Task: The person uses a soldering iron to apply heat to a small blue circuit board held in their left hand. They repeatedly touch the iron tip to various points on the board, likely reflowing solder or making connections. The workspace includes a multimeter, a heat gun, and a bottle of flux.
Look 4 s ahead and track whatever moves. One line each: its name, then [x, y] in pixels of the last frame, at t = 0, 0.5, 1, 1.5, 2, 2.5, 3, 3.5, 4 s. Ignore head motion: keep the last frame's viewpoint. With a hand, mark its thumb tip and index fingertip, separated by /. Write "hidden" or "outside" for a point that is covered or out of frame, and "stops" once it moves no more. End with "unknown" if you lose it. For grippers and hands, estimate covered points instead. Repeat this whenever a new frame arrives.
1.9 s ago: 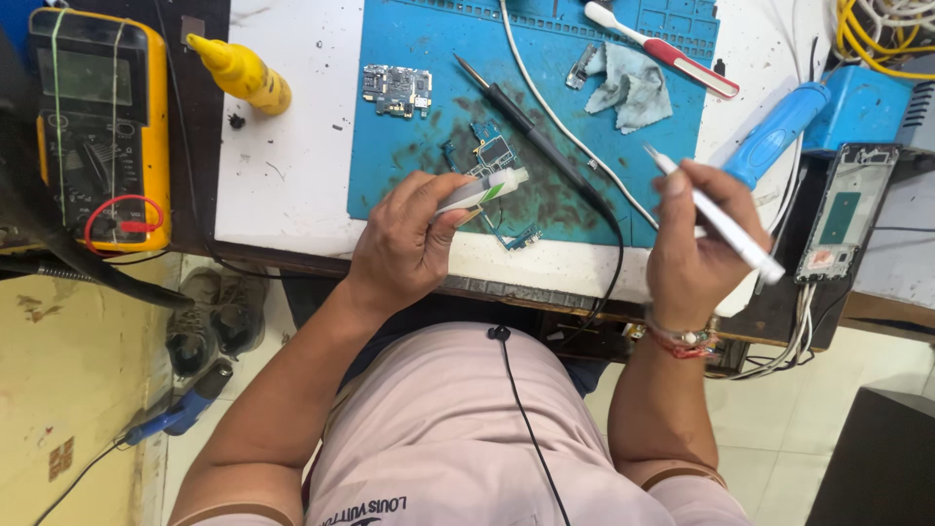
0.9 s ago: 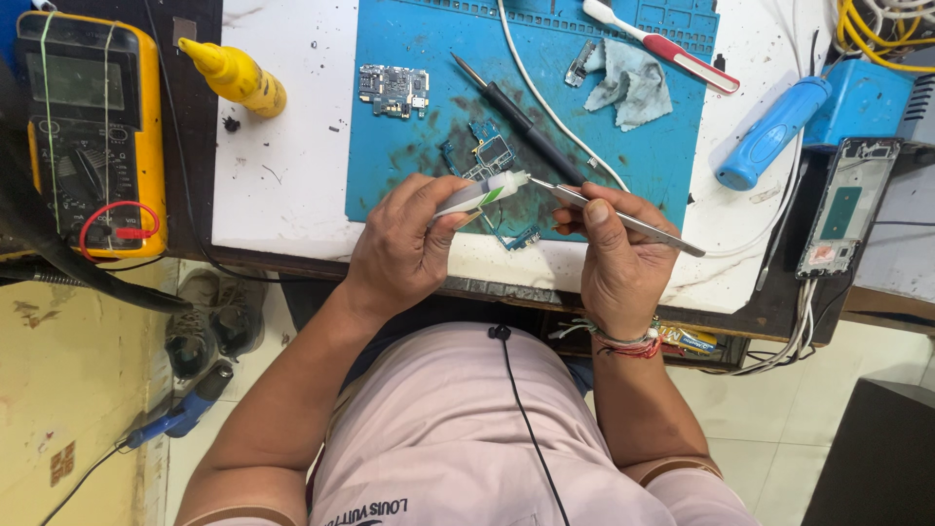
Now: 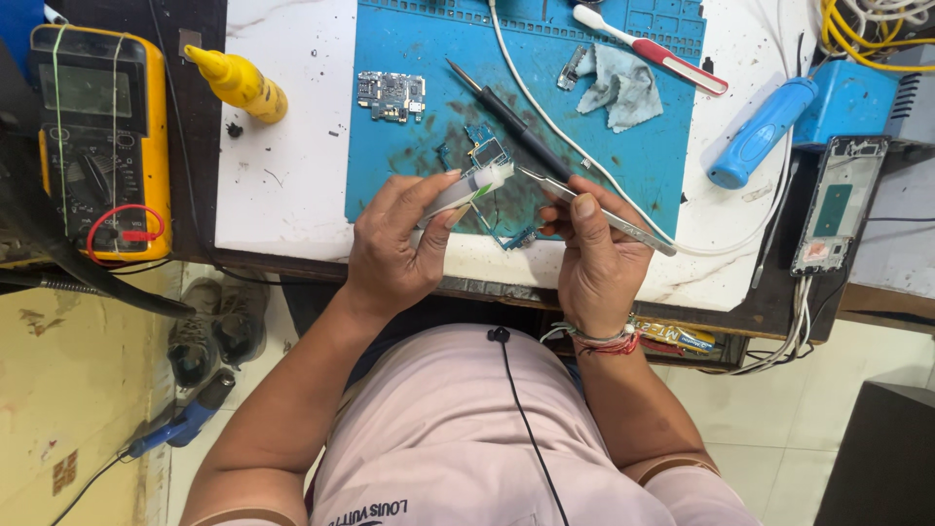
clear plastic flux syringe: [460, 191] [460, 191] [354, 131] [346, 140] stops
metal tweezers: [599, 212] [606, 208] [581, 215] [566, 221] [567, 221] [562, 222] [560, 222] [556, 224] [622, 228]
left hand: [455, 207]/[452, 174] [455, 206]/[452, 172] [372, 156]/[334, 120] [475, 212]/[464, 180] stops
right hand: [588, 203]/[578, 182] [598, 198]/[590, 180] [546, 200]/[552, 182] [528, 202]/[533, 187] [528, 200]/[533, 187] [521, 199]/[525, 187] [521, 200]/[525, 186] [517, 201]/[521, 185] [582, 194]/[594, 178]

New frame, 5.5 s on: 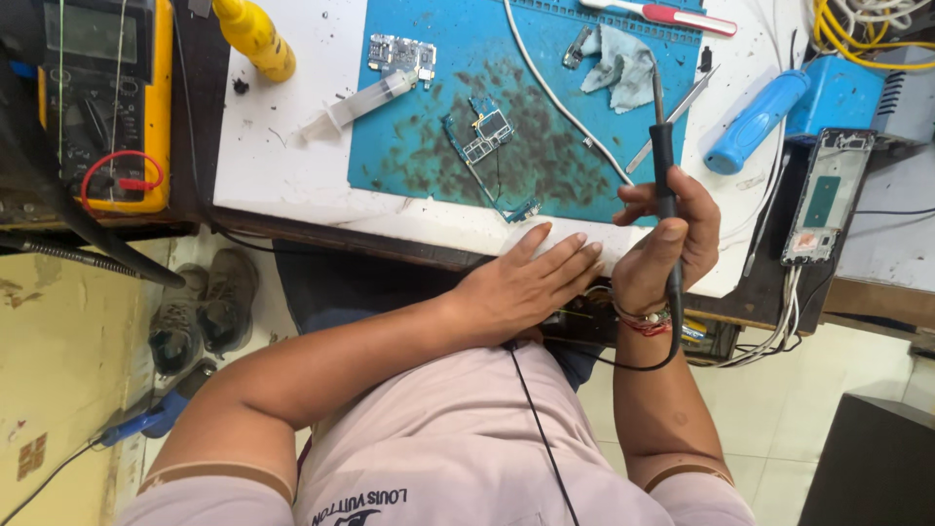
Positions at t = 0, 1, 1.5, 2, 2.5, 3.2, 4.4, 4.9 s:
black soldering iron: [665, 178] [616, 213] [580, 203] [570, 202] [570, 204] [569, 204] hidden outside
left hand: [555, 306]/[598, 264] [538, 301]/[558, 280] [483, 182]/[479, 139] unknown
right hand: [676, 232]/[677, 174] [594, 186]/[603, 169] [542, 173]/[553, 165] [530, 176]/[542, 170] stops

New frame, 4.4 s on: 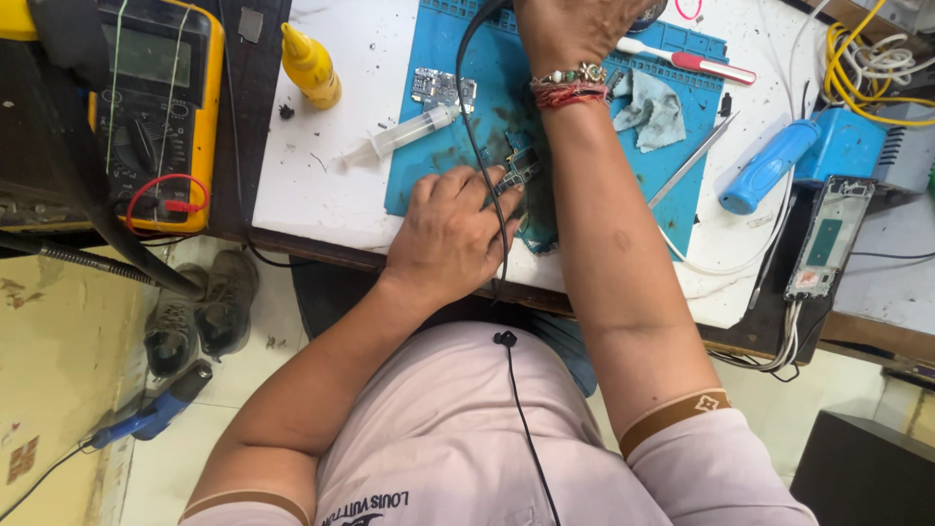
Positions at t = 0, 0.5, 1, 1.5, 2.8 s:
black soldering iron: hidden [624, 10] [652, 29] [614, 235] [599, 240]

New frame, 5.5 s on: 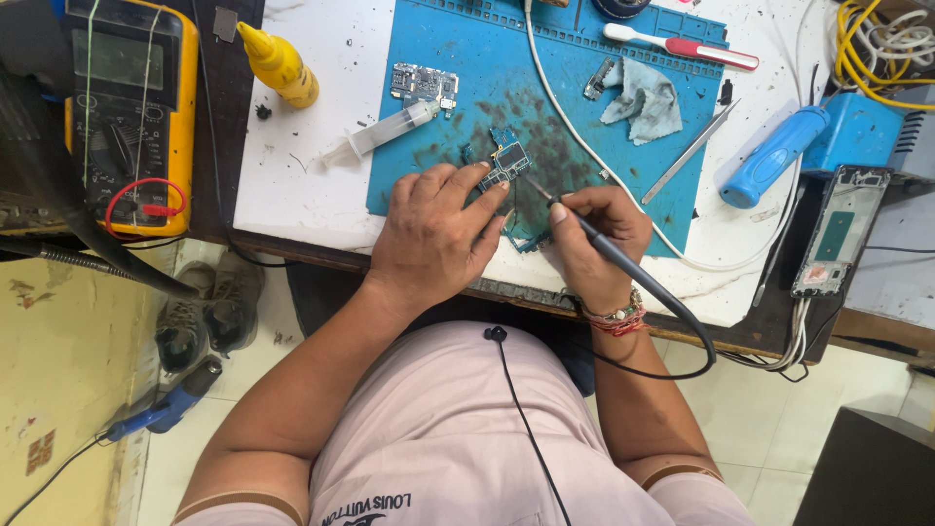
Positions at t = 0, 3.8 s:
black soldering iron: [598, 240] outside
right hand: [561, 205]/[568, 200] outside

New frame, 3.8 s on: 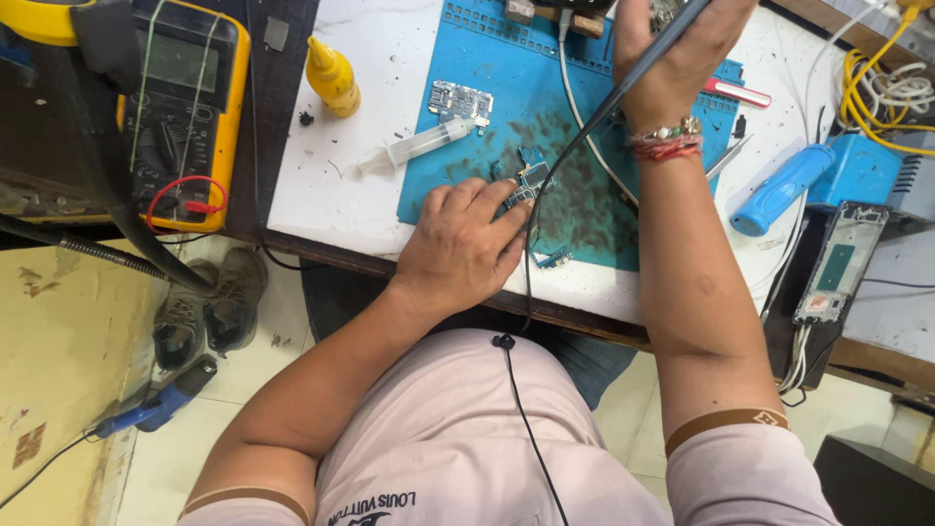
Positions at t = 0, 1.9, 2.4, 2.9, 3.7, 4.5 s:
black soldering iron: [675, 29] [635, 25] [643, 33] [652, 42] [599, 262] [596, 260]

